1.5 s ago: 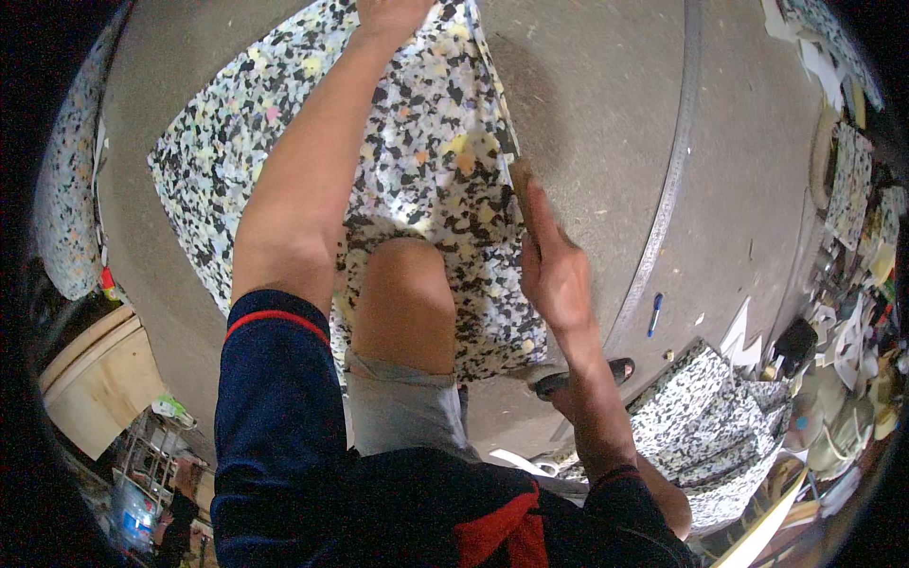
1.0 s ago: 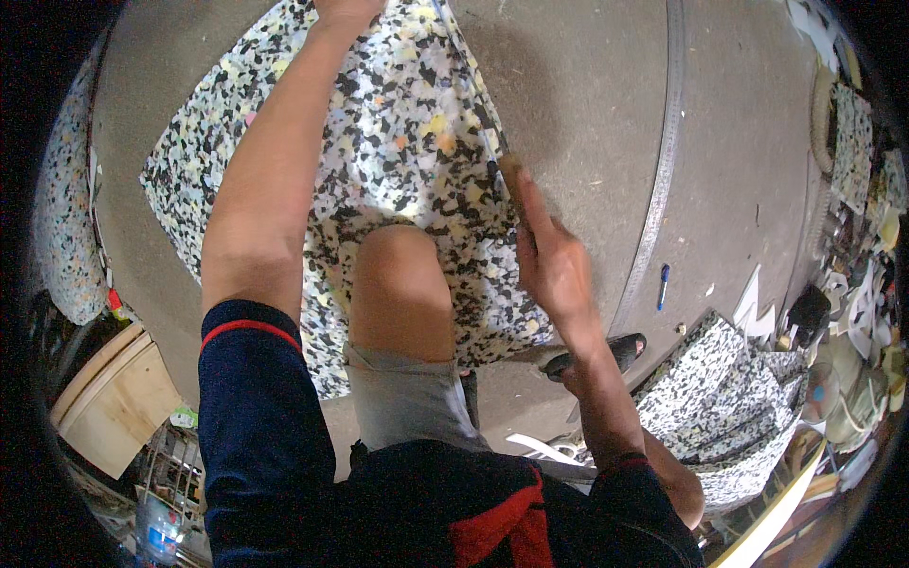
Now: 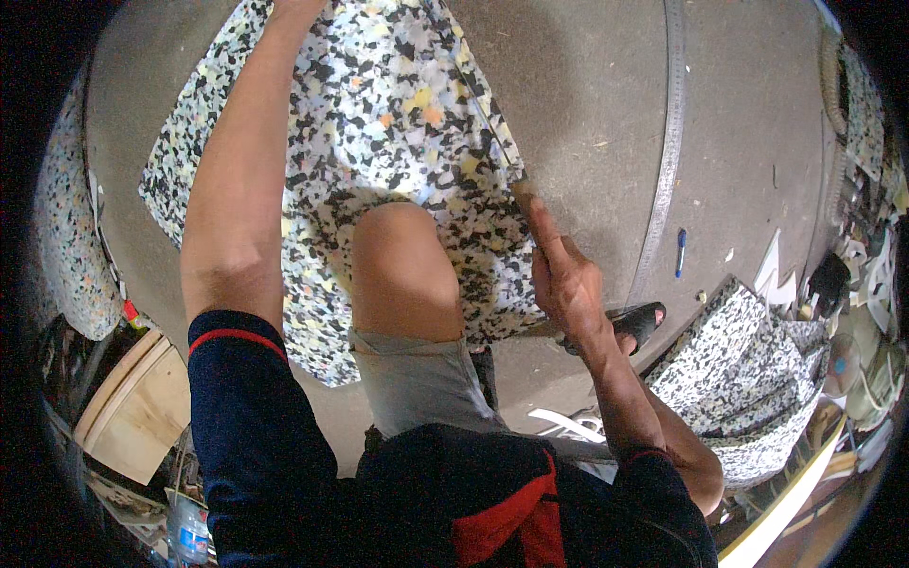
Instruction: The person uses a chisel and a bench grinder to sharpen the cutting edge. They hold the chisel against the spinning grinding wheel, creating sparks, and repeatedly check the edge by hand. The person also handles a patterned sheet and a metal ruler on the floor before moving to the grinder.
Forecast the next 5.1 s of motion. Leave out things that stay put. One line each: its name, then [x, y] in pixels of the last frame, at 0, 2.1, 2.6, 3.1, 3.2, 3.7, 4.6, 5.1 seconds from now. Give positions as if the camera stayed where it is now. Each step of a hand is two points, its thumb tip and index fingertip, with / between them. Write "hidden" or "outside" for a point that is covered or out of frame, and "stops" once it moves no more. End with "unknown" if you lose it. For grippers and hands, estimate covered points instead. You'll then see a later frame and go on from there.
long knife with wooden handle: [521, 189] [549, 266] [558, 292] [551, 290] [549, 286] [551, 269] [535, 238] [554, 279]
right hand: [538, 246]/[534, 193] [554, 307]/[554, 271] [565, 327]/[564, 295] [559, 324]/[558, 295] [558, 321]/[556, 292] [563, 311]/[564, 283] [545, 280]/[548, 247] [564, 317]/[566, 287]

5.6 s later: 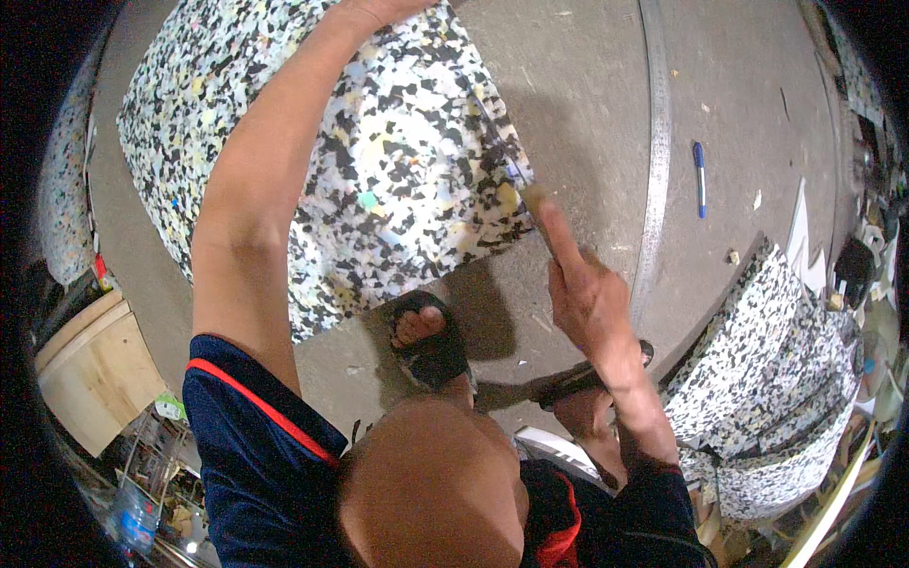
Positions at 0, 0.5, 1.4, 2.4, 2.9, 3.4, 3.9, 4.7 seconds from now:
long knife with wooden handle: [533, 196] [530, 210] [526, 216] [552, 295] [542, 272] [543, 272] [559, 294] [605, 197]
narrow speckled foam strip: hidden hidden hidden hidden hidden hidden [517, 117] [457, 104]
left hand: outside outside outside [507, 90]/[496, 76] [502, 90]/[488, 78] [508, 90]/[489, 80] [556, 102]/[539, 87] [487, 87]/[440, 89]
right hand: [560, 262]/[547, 201] [555, 280]/[547, 226] [551, 290]/[552, 241] [570, 345]/[568, 304] [560, 327]/[559, 288] [560, 327]/[563, 291] [572, 343]/[574, 308] [602, 248]/[619, 208]

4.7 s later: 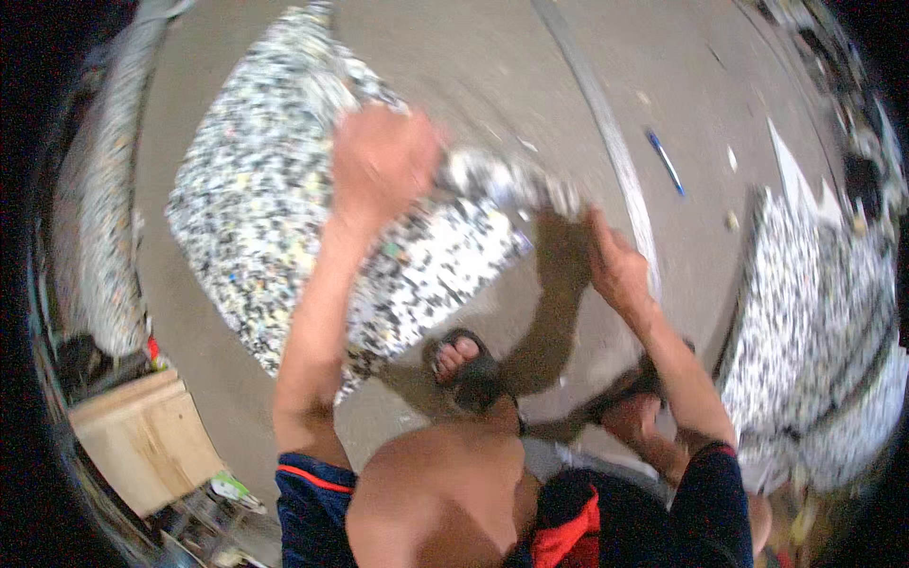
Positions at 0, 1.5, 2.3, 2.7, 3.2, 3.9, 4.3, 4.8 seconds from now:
large speckled foam sheet: [305, 220] hidden [845, 371] [847, 388] [855, 382] stops
smaller speckled foam sheet: [774, 305] [774, 305] [774, 305] [774, 305] [770, 358] [818, 388] [807, 500] [792, 489]
long knife with wooden handle: [588, 210] [574, 157] stops
narrow speckled foam strip: [426, 156] [746, 437] stops
left hand: [442, 139]/[413, 149] [427, 102]/[415, 90] [628, 72]/[592, 49] [707, 142]/[690, 116] [685, 170]/[674, 144] [674, 190]/[675, 169] [670, 176]/[666, 158] [671, 167]/[666, 145]

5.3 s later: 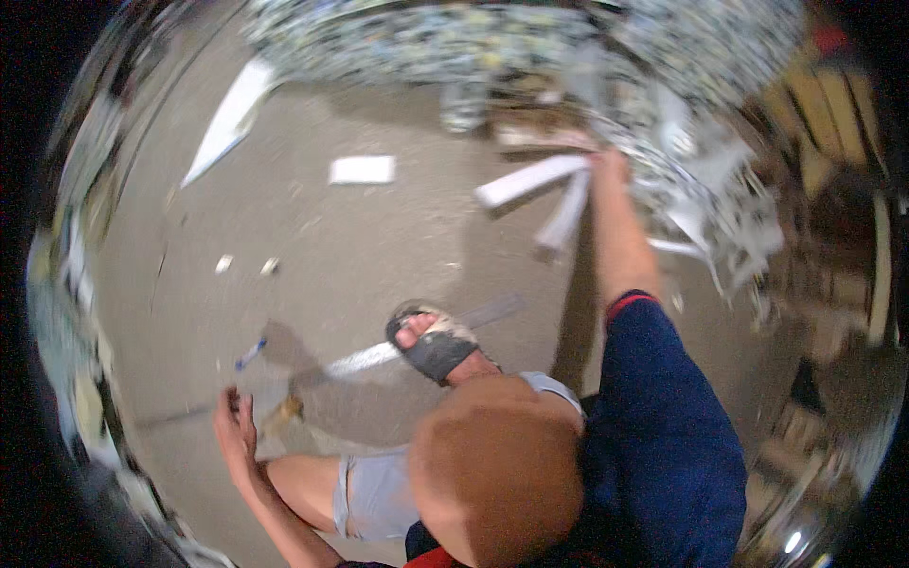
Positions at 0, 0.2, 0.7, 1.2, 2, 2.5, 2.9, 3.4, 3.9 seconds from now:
blue and white pen: [250, 354] [250, 354] [250, 354] [246, 346] [221, 258] [226, 260] [217, 258] stops
long white foam strip: [568, 177] [583, 160] [556, 203] stops
left hand: [242, 401]/[229, 393] [236, 431]/[222, 423] [261, 480]/[250, 476] [366, 516]/[354, 513] [413, 485]/[407, 482] stops
right hand: [594, 151]/[601, 151] [609, 135]/[613, 132] [461, 241]/[463, 227] [260, 332]/[252, 326] [234, 246]/[232, 238] [240, 249]/[234, 242] [234, 249]/[233, 243] [239, 257]/[239, 248] [237, 255]/[227, 251]

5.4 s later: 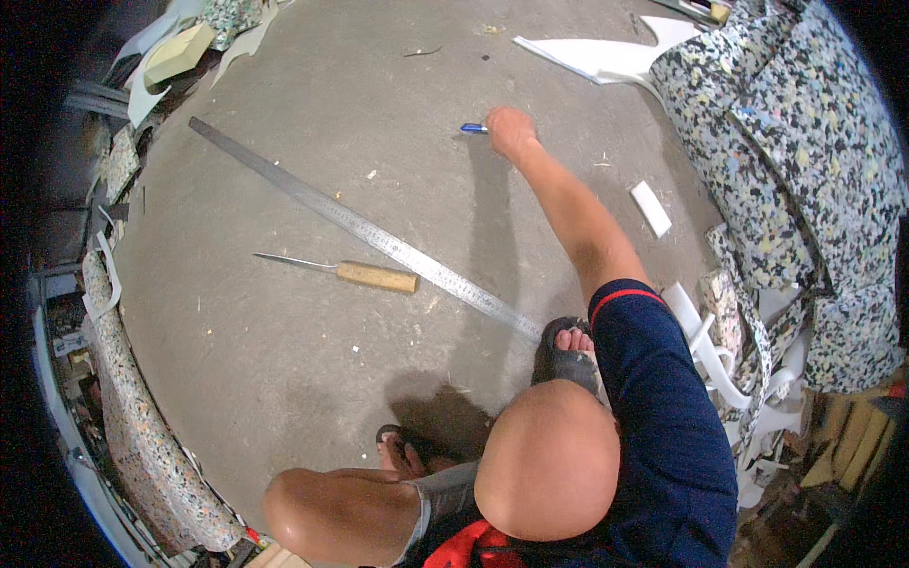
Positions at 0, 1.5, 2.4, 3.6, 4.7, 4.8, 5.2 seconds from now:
blue and white pen: [483, 129] [681, 268] [475, 267] [666, 281] [701, 276] [670, 268] [410, 285]
long metal ruler: [402, 253] [402, 253] [364, 215] [561, 164] [608, 164] [562, 85] [562, 85]
left hand: [409, 443]/[397, 435] [403, 416]/[395, 415] [420, 334]/[409, 320] [319, 354]/[308, 343] [287, 371]/[276, 339] [308, 372]/[295, 338] [330, 395]/[309, 370]
right hand: [508, 131]/[509, 124] [675, 278]/[676, 261] [486, 289]/[487, 272] [646, 282]/[661, 284] [697, 290]/[694, 275] [648, 286]/[644, 274] [424, 296]/[426, 276]

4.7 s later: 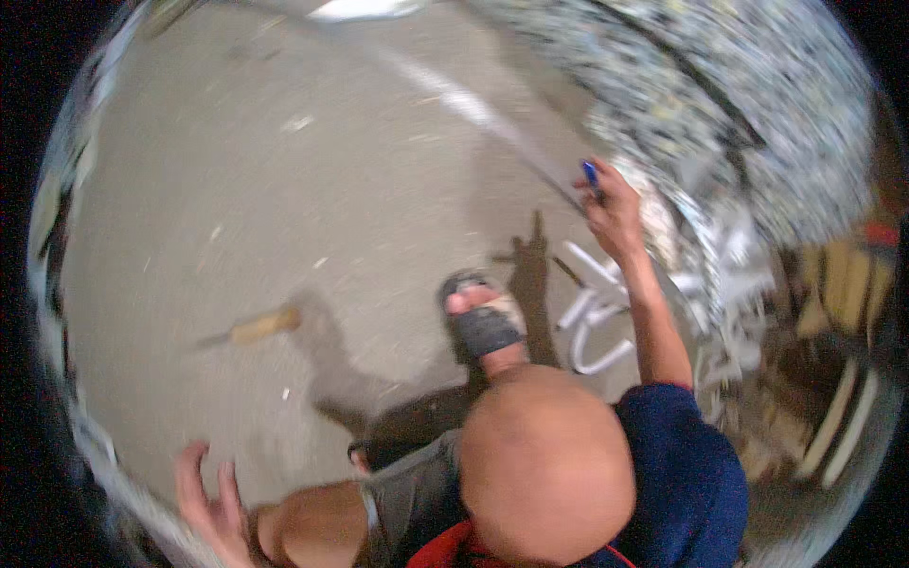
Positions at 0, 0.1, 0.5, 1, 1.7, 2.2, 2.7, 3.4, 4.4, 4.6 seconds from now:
long knife with wooden handle: [253, 329] [253, 329] [249, 322] [278, 275] [339, 120] [265, 169] [129, 271] hidden outside outside
blue and white pen: [592, 182] [550, 186] [295, 315] [306, 267] [372, 122] [302, 161] [74, 280] hidden hidden hidden
long metal ruler: [454, 97] [377, 38] [377, 38] [377, 38] [377, 38] [377, 38] [377, 38] [377, 38] [377, 38] hidden
left hand: [220, 462]/[197, 441] [233, 455]/[207, 434] [256, 469]/[230, 456] [259, 470]/[236, 460] [234, 419]/[218, 417] [257, 423]/[248, 418] [187, 347]/[241, 331] unknown
right hand: [593, 198]/[584, 183] [532, 215]/[524, 203] [312, 319]/[305, 299] [328, 279]/[326, 255] [376, 150]/[388, 129] [308, 198]/[331, 167] unknown

